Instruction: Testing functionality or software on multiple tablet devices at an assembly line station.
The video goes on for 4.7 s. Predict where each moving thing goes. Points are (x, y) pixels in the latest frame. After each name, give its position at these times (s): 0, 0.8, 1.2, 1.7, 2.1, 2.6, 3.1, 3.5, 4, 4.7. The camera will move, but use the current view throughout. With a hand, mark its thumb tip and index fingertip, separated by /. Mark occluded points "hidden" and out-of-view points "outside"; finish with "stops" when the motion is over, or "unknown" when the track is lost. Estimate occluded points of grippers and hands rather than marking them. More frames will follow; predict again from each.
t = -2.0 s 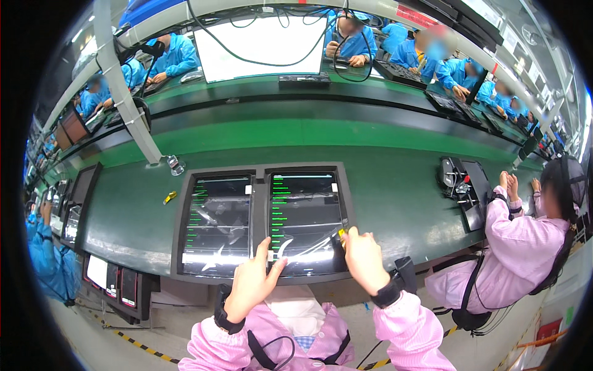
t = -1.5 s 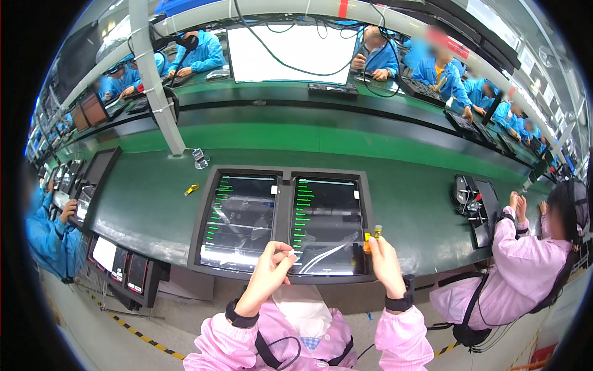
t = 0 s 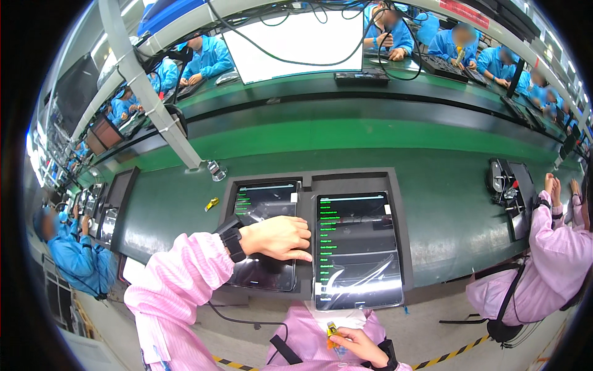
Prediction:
black tablet with protective film: (265, 215) (259, 245) (260, 243) (268, 249) stops
small test dongle with yellow tape: (332, 332) (321, 328) (318, 328) (297, 331) (295, 331) (296, 319) (294, 319) (294, 314) stops
small test dongle with yellow tape: hidden hidden hidden (302, 326) (304, 329) (319, 317) (313, 310) stops
left hand: (312, 262)/(294, 248) (293, 265)/(283, 259) (297, 263)/(287, 259) (300, 292)/(294, 284) (293, 337)/(291, 328) (293, 323)/(295, 326) (289, 318)/(292, 325) (288, 315)/(292, 320) (274, 321)/(272, 317) (284, 313)/(290, 303)
right hand: (332, 340)/(327, 342) (321, 330)/(319, 332) (317, 330)/(311, 333) (300, 337)/(294, 336) (299, 337)/(296, 338) (316, 322)/(308, 329) (309, 315)/(302, 319) (305, 311)/(297, 317) (303, 309)/(300, 320) (304, 307)/(303, 318)

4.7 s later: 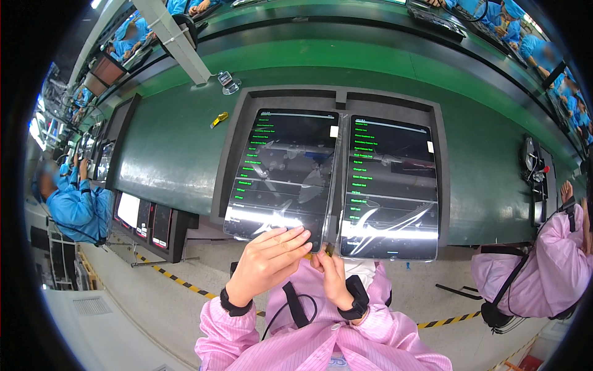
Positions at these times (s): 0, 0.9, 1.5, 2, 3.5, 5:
small test dongle with yellow tape: (329, 249) (330, 249) (330, 251) (379, 270) (421, 272) (427, 266)
left hand: (297, 257)/(307, 245) (299, 254)/(306, 244) (298, 256)/(308, 245) (292, 250)/(290, 221) (317, 302)/(325, 258) (368, 321)/(371, 281)
right hand: (320, 250)/(316, 263) (323, 248)/(318, 265) (326, 252)/(310, 266) (370, 274)/(347, 276) (408, 279)/(400, 292) (412, 269)/(401, 287)

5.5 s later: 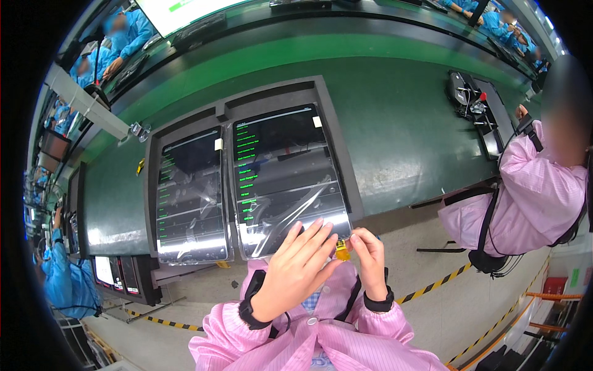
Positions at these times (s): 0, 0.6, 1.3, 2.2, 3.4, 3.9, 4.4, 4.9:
left hand: (334, 264)/(337, 238) (330, 246)/(337, 233) (329, 247)/(326, 221) (121, 245)/(127, 228) unknown
right hand: (353, 237)/(343, 238) (347, 236)/(344, 239) (374, 231)/(363, 236) (363, 159)/(358, 143) (325, 193)/(337, 120) (303, 120)/(300, 95) (302, 157)/(288, 151) (305, 230)/(285, 220)

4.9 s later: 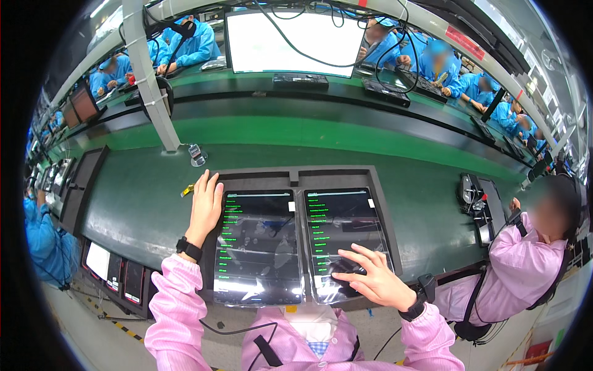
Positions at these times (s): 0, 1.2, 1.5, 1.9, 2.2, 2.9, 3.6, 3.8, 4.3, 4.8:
left hand: (220, 186)/(215, 175) (227, 194)/(235, 189) (228, 193)/(235, 186) (226, 192)/(234, 186) (227, 193)/(233, 186) (249, 244)/(257, 232) (282, 314)/(284, 293) (271, 311)/(274, 284) (239, 259)/(245, 243) (247, 248)/(253, 238)
right hand: (351, 287)/(335, 277) (368, 189)/(354, 195) (360, 191)/(351, 189) (367, 189)/(354, 191) (360, 194)/(348, 195) (386, 261)/(393, 235) (382, 280)/(395, 238) (381, 280)/(394, 238) (389, 243)/(386, 221) (356, 241)/(348, 236)

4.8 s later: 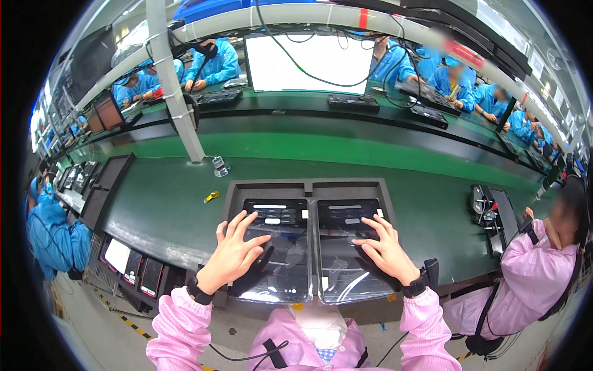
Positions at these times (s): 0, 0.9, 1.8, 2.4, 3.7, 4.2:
small test dongle with yellow tape: (297, 307) (297, 307) (297, 307) hidden (344, 320) (391, 257)
small test dongle with yellow tape: (392, 298) (392, 298) (389, 302) (365, 316) (348, 318) (391, 252)
left hand: (261, 249)/(268, 241) (279, 255)/(287, 243) (347, 329)/(348, 299) (335, 330)/(337, 297) (287, 316)/(282, 281) (312, 308)/(310, 276)
right hand: (364, 248)/(357, 243) (390, 248)/(379, 243) (399, 297)/(385, 305) (366, 324)/(356, 320) (344, 329)/(330, 331) (392, 263)/(383, 265)

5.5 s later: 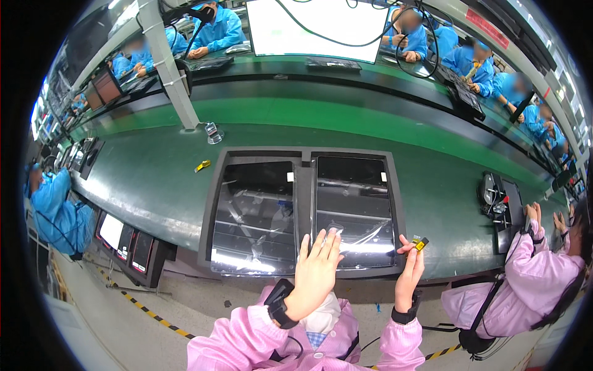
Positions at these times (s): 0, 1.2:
left hand: (342, 262)/(344, 234) (258, 258)/(232, 211)

